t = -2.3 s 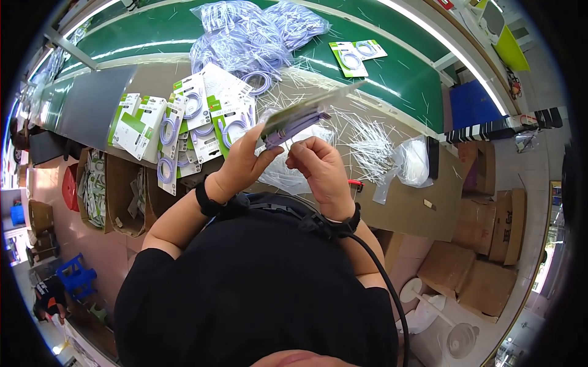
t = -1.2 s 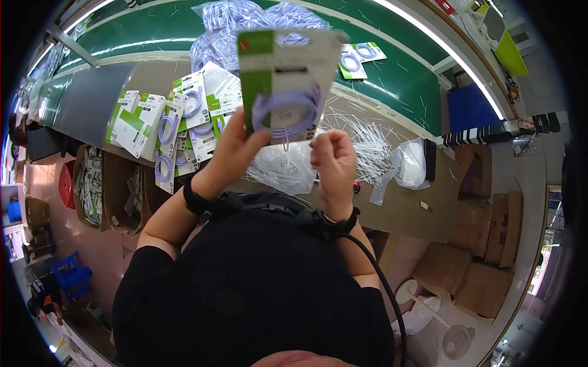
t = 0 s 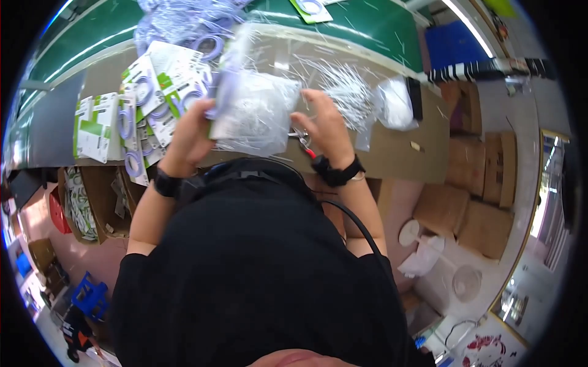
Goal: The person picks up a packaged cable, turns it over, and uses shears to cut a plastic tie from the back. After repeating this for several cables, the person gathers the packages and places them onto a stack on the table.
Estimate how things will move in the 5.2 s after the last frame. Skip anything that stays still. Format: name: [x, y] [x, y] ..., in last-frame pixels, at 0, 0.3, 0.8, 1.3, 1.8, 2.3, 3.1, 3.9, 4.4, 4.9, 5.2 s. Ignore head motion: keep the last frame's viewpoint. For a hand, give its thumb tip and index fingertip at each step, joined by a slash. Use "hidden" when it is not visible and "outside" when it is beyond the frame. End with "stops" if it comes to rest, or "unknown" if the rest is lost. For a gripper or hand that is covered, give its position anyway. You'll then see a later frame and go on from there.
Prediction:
purple cable on green-white card: [230, 81] [212, 90] [211, 104] [220, 104] [167, 81] [190, 97] stops
purple cable on green-white card: outside outside outside outside outside outside outside [236, 40] [226, 89] stops
red-handled shears: [303, 141] [303, 141] [347, 116] [255, 139] [306, 103] [319, 95] [316, 99] [344, 88] [285, 102] [284, 102] [294, 96]
left hand: [215, 97]/[235, 92] [215, 99]/[251, 103] [211, 100]/[253, 107] [210, 104]/[247, 101] [154, 99]/[164, 92] [232, 10]/outside [315, 9]/outside [215, 55]/[227, 48] [204, 109]/[217, 96] stops
right hand: [294, 121]/[301, 101] [313, 156]/[322, 126] [336, 135]/[351, 112] [279, 156]/[274, 119] [297, 123]/[299, 103] [315, 107]/[329, 95] [314, 111]/[330, 96] [326, 99]/[344, 89] [307, 123]/[309, 89] stops

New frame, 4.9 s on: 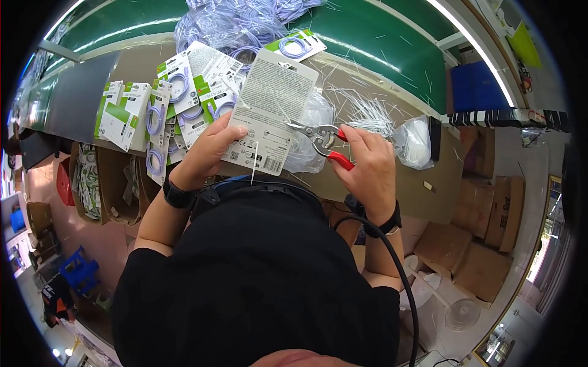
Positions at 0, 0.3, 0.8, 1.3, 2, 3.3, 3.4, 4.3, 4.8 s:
purple cable on green-white card: [271, 112] [271, 113] [283, 127] [265, 121] [277, 112] [251, 94] [253, 98] [186, 93] hidden
red-handled shears: [323, 139] [334, 134] [300, 134] [311, 146] [316, 123] [296, 146] [310, 148] [328, 120] [336, 124]
left hand: [243, 128]/[257, 116] [246, 129]/[260, 114] [259, 142]/[271, 125] [249, 128]/[263, 116] [272, 138]/[282, 119] [241, 107]/[245, 91] [242, 107]/[249, 91] [179, 105]/[180, 89] [282, 54]/[281, 39]
right hand: [335, 158]/[345, 128] [336, 160]/[346, 130] [320, 155]/[325, 122] [327, 164]/[331, 132] [304, 150]/[311, 128] [313, 165]/[317, 138] [310, 162]/[316, 136] [317, 126]/[332, 112] [332, 132]/[347, 124]

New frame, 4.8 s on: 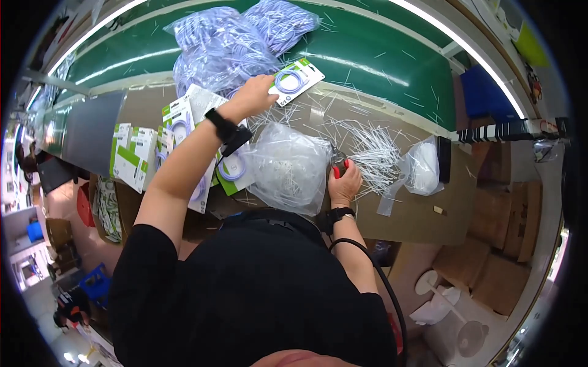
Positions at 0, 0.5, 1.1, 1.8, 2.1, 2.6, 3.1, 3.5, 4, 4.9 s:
purple cable on green-white card: [294, 81] [297, 73] [224, 146] [232, 186] [254, 191] [256, 187] [247, 180] [244, 175] [243, 164] [254, 156]
red-handled shears: [337, 160] [337, 162] [330, 178] [299, 199] [282, 201] [280, 197] [292, 194] [273, 211] [307, 206] [265, 198]
left hand: [274, 96]/[272, 79] [285, 72]/[278, 64] [220, 142]/[259, 151] [223, 185]/[263, 199] [234, 188]/[273, 205] [246, 197]/[277, 204] [237, 182]/[271, 191] [235, 181]/[266, 176] [222, 173]/[237, 159] [235, 178]/[241, 159]
right hand: [334, 168]/[348, 159] [334, 168]/[349, 159] [324, 189]/[345, 168] [304, 229]/[307, 200] [301, 222]/[301, 195] [298, 218]/[296, 191] [297, 223]/[298, 193] [292, 226]/[286, 201] [302, 226]/[310, 200] [268, 213]/[275, 195]

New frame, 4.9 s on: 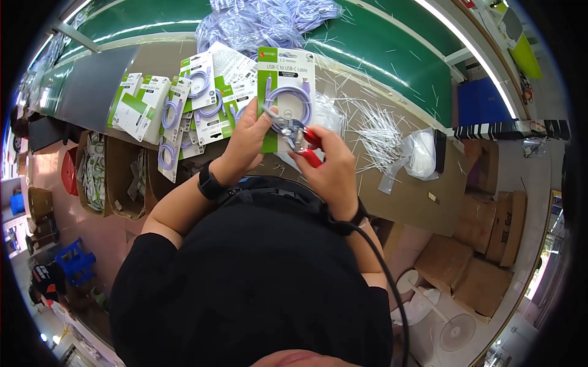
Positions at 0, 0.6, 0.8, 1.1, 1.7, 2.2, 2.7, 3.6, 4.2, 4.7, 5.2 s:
purple cable on green-white card: [286, 99] [213, 111] [213, 111] [213, 111] [213, 111] [213, 111] [213, 111] [234, 83] [215, 100] [213, 97] [221, 99]
red-handled shears: [296, 135] [362, 137] [364, 157] [358, 164] [357, 171] stops
purple cable on green-white card: [168, 156] [168, 156] [168, 156] [168, 156] [170, 157] [161, 163] [156, 132] [180, 120] [177, 120] [179, 123] [178, 136]
purple cable on green-white card: [174, 111] [174, 111] [174, 111] [174, 111] [174, 111] [174, 111] [181, 92] hidden hidden hidden hidden
purple cable on green-white card: hidden [253, 122] [253, 122] [253, 122] [249, 117] [251, 126] [246, 128] [242, 131] hidden hidden hidden
left hand: [272, 108]/[279, 93] [161, 113]/[151, 112] [137, 140]/[135, 140] [149, 176]/[145, 176] [170, 156]/[161, 155] [159, 167]/[163, 165] [157, 143]/[155, 135] [178, 120]/[184, 118] [177, 121]/[189, 115] [179, 127]/[188, 122] [179, 139]/[191, 131]
right hand: [300, 147]/[311, 128] [346, 141]/[364, 131] [356, 161]/[370, 152] [356, 169]/[372, 154] [224, 136]/[241, 110] [236, 128]/[259, 105] [227, 115]/[265, 100] [234, 84]/[244, 86] [216, 101]/[241, 91] [219, 93]/[236, 90] [232, 99]/[233, 95]

